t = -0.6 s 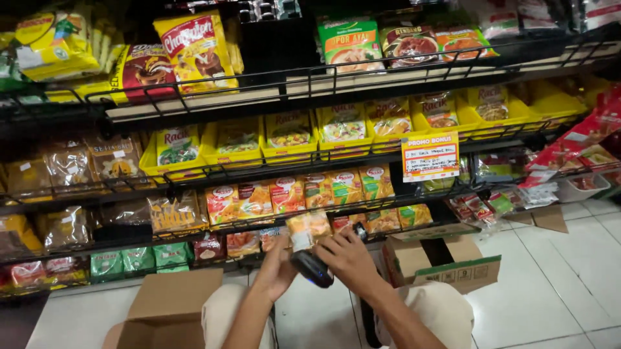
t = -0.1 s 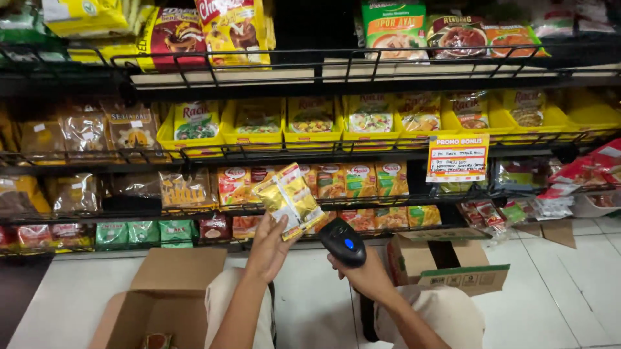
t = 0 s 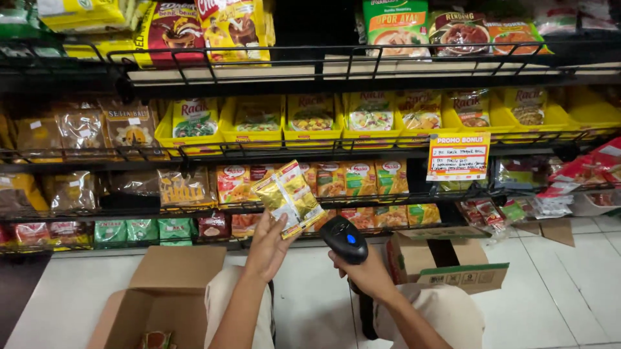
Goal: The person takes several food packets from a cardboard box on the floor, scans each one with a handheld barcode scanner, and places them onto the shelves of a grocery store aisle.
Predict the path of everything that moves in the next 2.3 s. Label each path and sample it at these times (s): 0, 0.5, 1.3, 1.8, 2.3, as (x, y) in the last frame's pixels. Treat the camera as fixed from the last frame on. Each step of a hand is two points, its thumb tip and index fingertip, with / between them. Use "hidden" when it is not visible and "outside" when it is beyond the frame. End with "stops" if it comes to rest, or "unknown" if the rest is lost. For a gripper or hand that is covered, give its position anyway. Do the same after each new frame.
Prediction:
gold seasoning packet: (289, 199) (292, 201) (309, 230) (325, 253) (341, 221)
black handheld barcode scanner: (343, 241) (341, 242) (362, 225) (371, 220) (390, 205)
left hand: (283, 217)/(282, 199) (286, 219)/(285, 201) (293, 224)/(302, 220) (322, 252)/(335, 252) (335, 227)/(329, 218)
right hand: (331, 257)/(338, 260) (329, 257)/(335, 261) (346, 234)/(347, 222) (349, 236)/(347, 224) (369, 210)/(377, 197)

